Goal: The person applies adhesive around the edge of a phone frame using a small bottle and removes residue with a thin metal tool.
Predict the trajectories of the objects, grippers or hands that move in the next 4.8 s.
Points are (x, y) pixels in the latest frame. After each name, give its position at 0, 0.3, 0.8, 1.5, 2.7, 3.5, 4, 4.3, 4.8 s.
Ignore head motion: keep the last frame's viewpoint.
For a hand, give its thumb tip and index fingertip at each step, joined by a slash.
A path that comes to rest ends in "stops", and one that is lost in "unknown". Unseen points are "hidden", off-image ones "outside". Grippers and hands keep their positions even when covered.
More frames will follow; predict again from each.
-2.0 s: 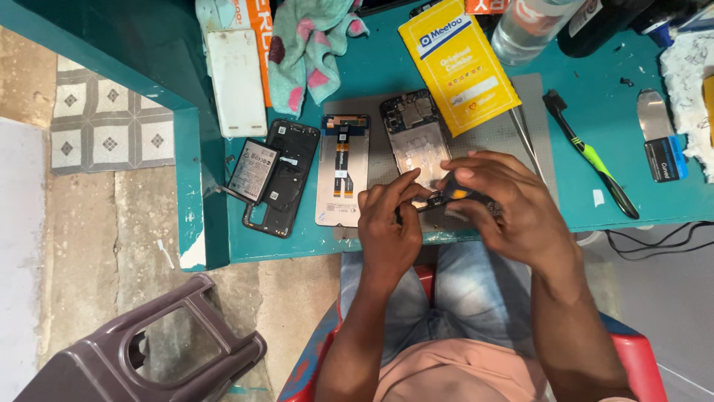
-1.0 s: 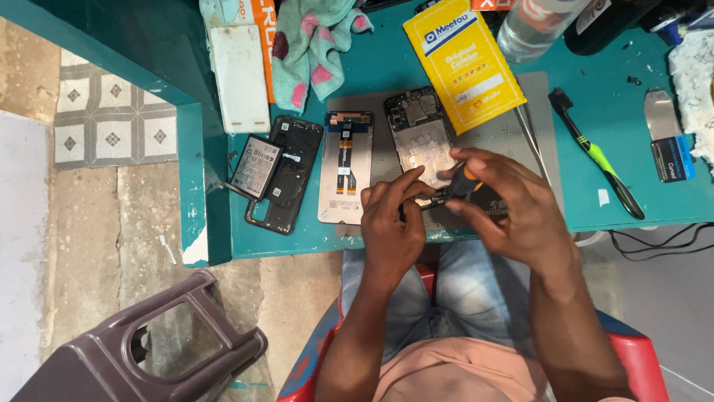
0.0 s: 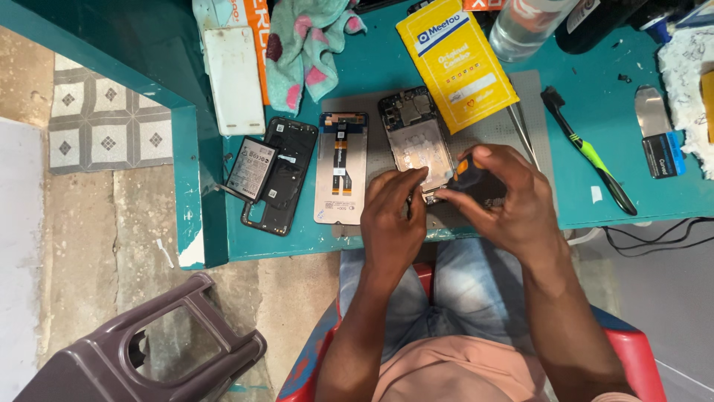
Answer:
black and orange screwdriver: (463, 174) (452, 178) (437, 178) (447, 206) (444, 203) (447, 193) (449, 188) (452, 173) (451, 178)
left hand: (418, 190)/(422, 168) (420, 192)/(426, 169) (418, 175)/(422, 153) (414, 196)/(422, 177) (422, 189)/(428, 170) (428, 188)/(433, 171) (426, 185)/(429, 167) (417, 183)/(429, 162) (420, 183)/(430, 163)
right hand: (439, 194)/(483, 147) (441, 199)/(469, 156) (422, 188)/(443, 150) (437, 210)/(464, 182) (435, 209)/(453, 186) (448, 213)/(457, 194) (454, 203)/(449, 166) (451, 195)/(456, 147) (447, 197)/(456, 154)

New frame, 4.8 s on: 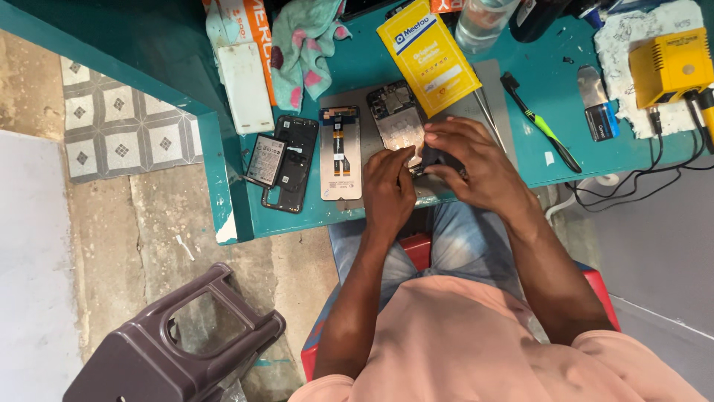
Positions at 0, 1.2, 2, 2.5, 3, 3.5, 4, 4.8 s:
black and orange screwdriver: (428, 157) (429, 152) (425, 153) (432, 154) (430, 157) (432, 157) (426, 163) (545, 83)
right hand: (427, 175)/(429, 138) (423, 173)/(430, 131) (423, 175)/(427, 132) (422, 173)/(436, 130) (416, 170)/(429, 128) (411, 168)/(433, 125) (414, 177)/(429, 146) (548, 99)/(558, 85)

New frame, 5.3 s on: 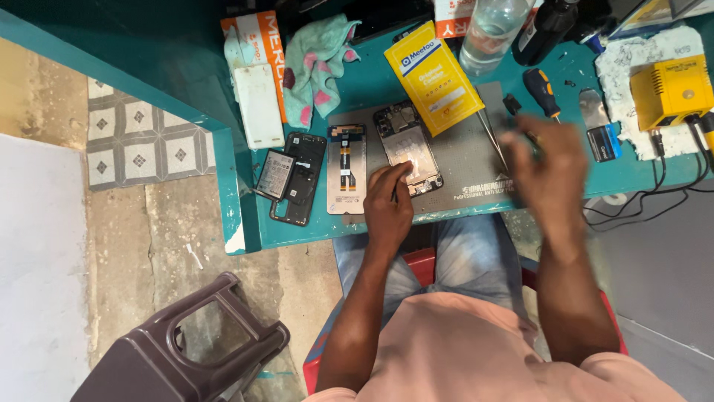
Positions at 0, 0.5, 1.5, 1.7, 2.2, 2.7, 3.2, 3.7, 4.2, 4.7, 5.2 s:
phone frame: (408, 148) (411, 148) (416, 160) (410, 165) (412, 169) (417, 168) (416, 167) (415, 168) (423, 164) (427, 157) (425, 152)
metal tweezers: (492, 138) (492, 138) (492, 138) (492, 138) (492, 138) (497, 133) (490, 147) (454, 66) (495, 160) (481, 200) (470, 217)
yellow Meetoo packet: (434, 79) (434, 79) (434, 79) (434, 79) (434, 79) (434, 79) (436, 66) (397, 9) (435, 27) stops
left hand: (402, 179)/(407, 164) (395, 175)/(395, 157) (433, 217)/(403, 117) (428, 211)/(396, 120) (431, 229)/(405, 126) (438, 229)/(408, 131) (436, 227)/(399, 129) (437, 227)/(399, 131) (436, 229)/(409, 130) (438, 226)/(407, 126) (437, 224)/(413, 125)
right hand: (508, 137)/(519, 125) (429, 180)/(448, 151) (433, 200)/(430, 181) (421, 205)/(419, 185) (455, 181)/(466, 155) (502, 141)/(511, 140) (480, 139)/(484, 132) (441, 50)/(449, 48) (486, 156)/(489, 142) (466, 192)/(468, 178) (456, 211)/(459, 197)

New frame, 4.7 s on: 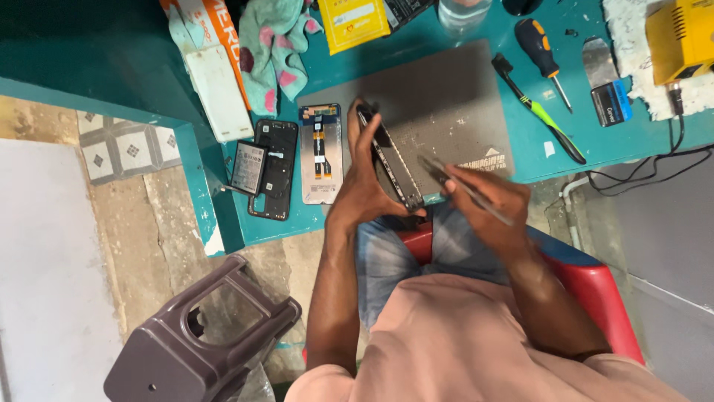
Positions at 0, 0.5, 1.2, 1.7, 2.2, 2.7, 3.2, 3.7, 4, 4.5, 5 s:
metal tweezers: (466, 190) (455, 208) (449, 201) (449, 204) (450, 215) (441, 203) (450, 200) (450, 199) (449, 195) (445, 197) (435, 179)
left hand: (423, 219)/(374, 114) (421, 216)/(383, 111) (423, 214)/(381, 109) (421, 213)/(381, 109) (421, 216)/(382, 109) (421, 210)/(387, 106) (422, 207)/(390, 104) (421, 205)/(387, 103) (423, 204)/(386, 102) (419, 206)/(385, 105) (415, 203)/(387, 105)
right hand: (450, 182)/(451, 165) (440, 202)/(442, 187) (435, 196)/(437, 180) (433, 199)/(436, 181) (432, 207)/(433, 187) (423, 198)/(427, 175) (424, 190)/(429, 170) (424, 189)/(429, 166) (423, 187)/(428, 163) (425, 193)/(429, 175) (414, 179)/(415, 156)

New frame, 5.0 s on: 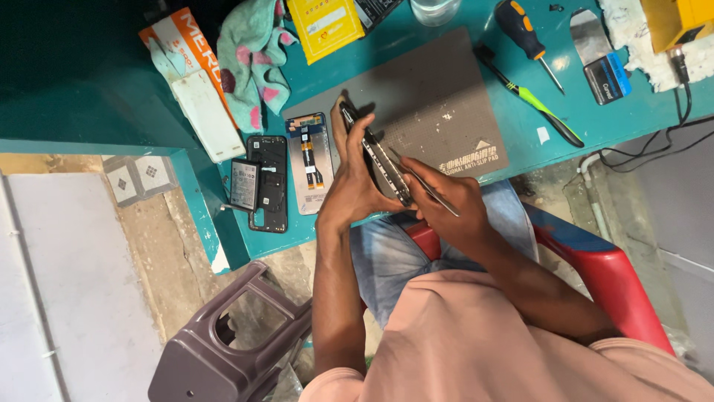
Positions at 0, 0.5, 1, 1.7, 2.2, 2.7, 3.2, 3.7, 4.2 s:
metal tweezers: (425, 184) (448, 197) (466, 216) (480, 210) (466, 211) (457, 224) (453, 223) (457, 220) (450, 222)
right hand: (406, 184)/(405, 160) (429, 198)/(423, 177) (445, 219)/(435, 202) (455, 216)/(454, 192) (447, 209)/(443, 191) (439, 218)/(438, 199) (428, 213)/(424, 194) (433, 207)/(425, 193) (432, 213)/(429, 198)

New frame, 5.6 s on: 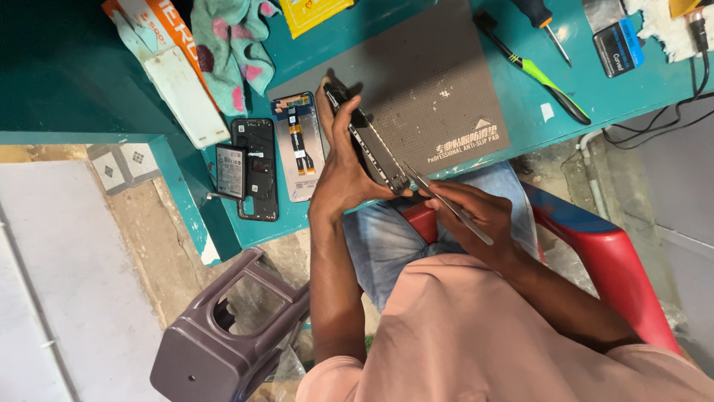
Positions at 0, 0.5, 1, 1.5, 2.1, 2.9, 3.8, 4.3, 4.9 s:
phone frame: (367, 138) (366, 138) (368, 139) (338, 174) (373, 186) (393, 220) (394, 248) (402, 240) (350, 222)
metal tweezers: (448, 204) (448, 200) (452, 200) (420, 147) (392, 138) stops
left hand: (414, 197)/(353, 93) (413, 197)/(352, 93) (413, 197)/(352, 95) (304, 115)/(336, 92) (343, 119)/(371, 97) (385, 194)/(372, 131) (335, 377)/(395, 156) (370, 337)/(396, 151) (415, 251)/(262, 266)
right hand: (428, 199)/(428, 174) (426, 191)/(424, 169) (432, 187)/(430, 167) (440, 149)/(404, 124) (429, 205)/(418, 207) (416, 280)/(411, 277) (419, 308)/(411, 295) (422, 301)/(413, 288) (434, 241)/(418, 228)

